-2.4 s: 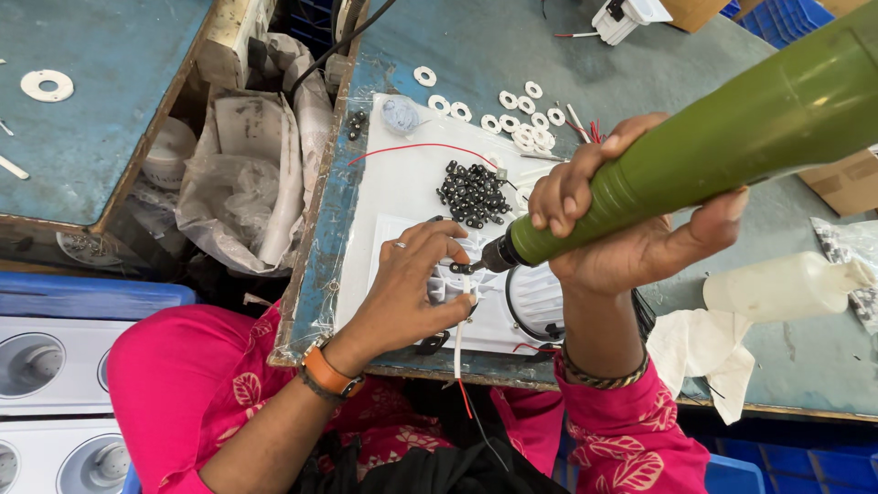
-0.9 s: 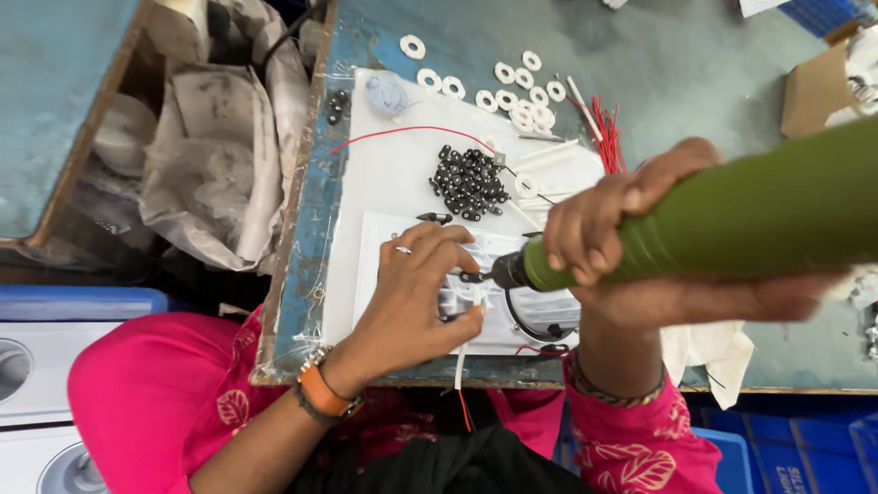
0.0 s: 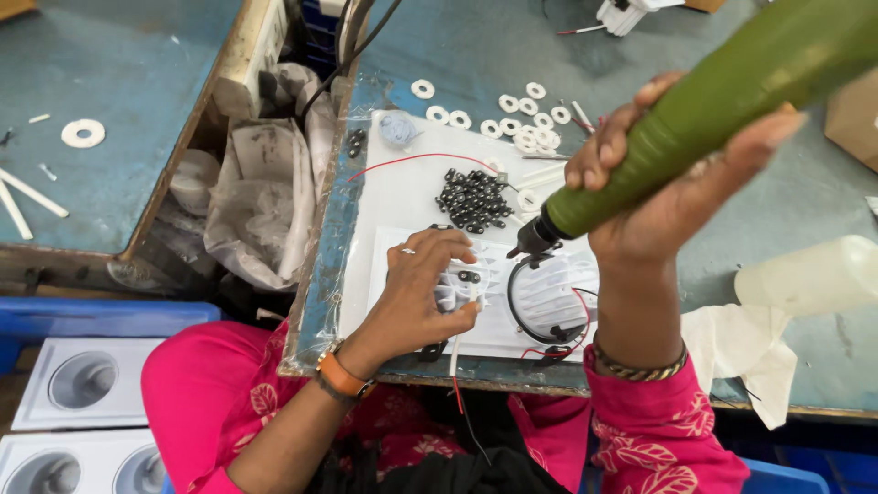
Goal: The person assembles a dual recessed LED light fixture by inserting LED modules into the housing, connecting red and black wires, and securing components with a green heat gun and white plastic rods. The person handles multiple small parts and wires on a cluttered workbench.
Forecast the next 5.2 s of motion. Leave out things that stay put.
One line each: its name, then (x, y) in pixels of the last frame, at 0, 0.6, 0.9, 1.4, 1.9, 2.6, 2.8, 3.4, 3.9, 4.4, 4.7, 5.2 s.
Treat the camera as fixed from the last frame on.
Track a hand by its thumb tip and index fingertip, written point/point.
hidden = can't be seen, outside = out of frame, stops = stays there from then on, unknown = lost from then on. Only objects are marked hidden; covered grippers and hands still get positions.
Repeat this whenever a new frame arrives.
green electric screwdriver: (693, 121) outside stops
white dual LED light fixture: (488, 295) (488, 295) (484, 298) (448, 298) (437, 298) stops
white sleeve tube: hidden hidden hidden (575, 244) (575, 244) (535, 234) (544, 252) (787, 325) (844, 363) (757, 291) (731, 312) (711, 318)
red and black wire pair: (582, 313) (582, 313) (582, 313) (582, 313) (549, 326) (569, 259) (597, 256) (644, 303) (636, 324) (618, 299) (652, 308) (673, 326)
left hand: (473, 312)/(467, 265) (447, 331)/(451, 273) (439, 327)/(439, 265) (397, 334)/(405, 248) (510, 329)/(527, 292) (560, 277)/(567, 265) (585, 278)/(590, 260) (642, 323)/(635, 310) (629, 331)/(627, 321) (625, 316)/(633, 300) (616, 310)/(617, 299) (635, 319)/(644, 300)
right hand: (773, 155)/(639, 129) (626, 257)/(640, 213) (588, 295)/(586, 250) (536, 339)/(567, 270) (534, 348)/(564, 304) (561, 249)/(563, 245) (555, 260)/(558, 257) (709, 317)/(691, 279) (723, 325)/(689, 328) (729, 284)/(704, 286) (689, 297)/(636, 288) (670, 298)/(644, 284)

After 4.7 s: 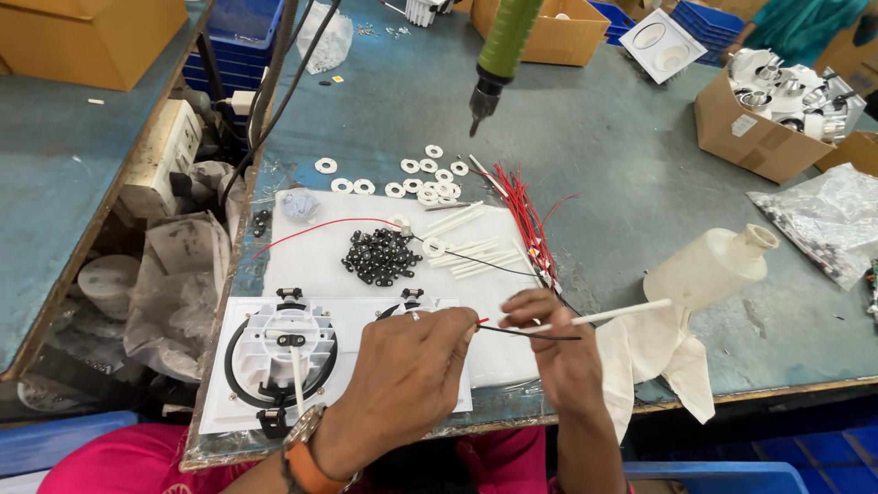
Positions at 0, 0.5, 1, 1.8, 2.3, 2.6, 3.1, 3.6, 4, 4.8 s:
white sleeve tube: (598, 317) (593, 326) (614, 325) (612, 327) (591, 333) (588, 332) (608, 334) (624, 316) (525, 296) (475, 338)
red and black wire pair: (488, 327) (507, 336) (478, 322) (487, 333) (515, 343) (516, 341) (515, 314) (490, 292) (458, 307) (548, 355)
left hand: (470, 335)/(469, 325) (483, 340)/(489, 321) (463, 335)/(457, 335) (469, 346)/(464, 338) (498, 360)/(484, 359) (497, 358)/(485, 358) (503, 328)/(496, 296) (453, 335)/(462, 318) (438, 333)/(440, 321) (404, 415)/(376, 303)
right hand: (564, 311)/(522, 312) (557, 315)/(536, 307) (582, 319)/(585, 301) (569, 325)/(584, 292) (545, 339)/(556, 312) (544, 336)/(553, 312) (530, 320)/(543, 308) (524, 284)/(536, 272) (454, 310)/(452, 298) (422, 342)/(413, 329)

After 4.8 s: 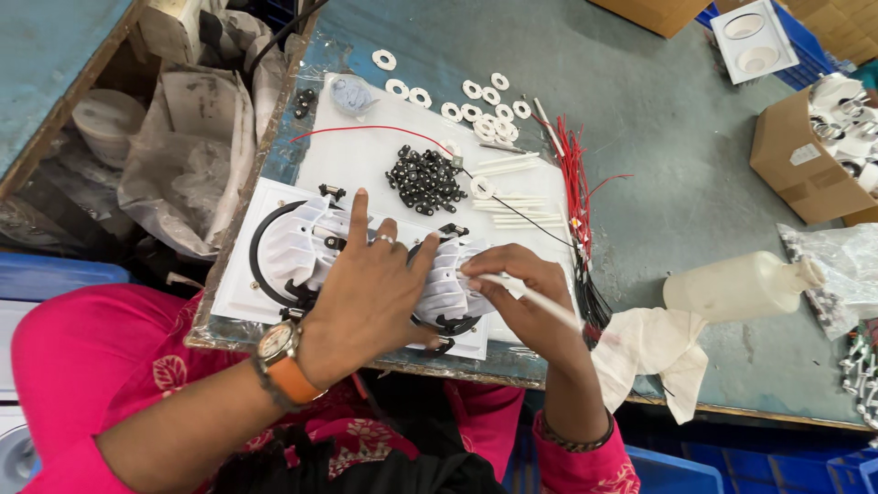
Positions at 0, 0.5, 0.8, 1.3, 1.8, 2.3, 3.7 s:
white sleeve tube: (535, 299) (504, 265) (512, 277) hidden hidden hidden (528, 276)
red and black wire pair: (593, 333) (552, 279) (570, 296) (597, 253) (577, 253) (608, 278) (599, 287)
left hand: (432, 352)/(430, 231) (464, 326)/(460, 251) (537, 296)/(555, 233) (584, 270)/(590, 260) (575, 272)/(588, 254) (589, 288)/(580, 282) (511, 277)/(517, 260)
right hand: (472, 286)/(468, 270) (472, 280)/(474, 267) (475, 286)/(473, 271) (489, 274)/(493, 245) (476, 276)/(487, 245) (590, 296)/(592, 261) (598, 286)/(588, 280)

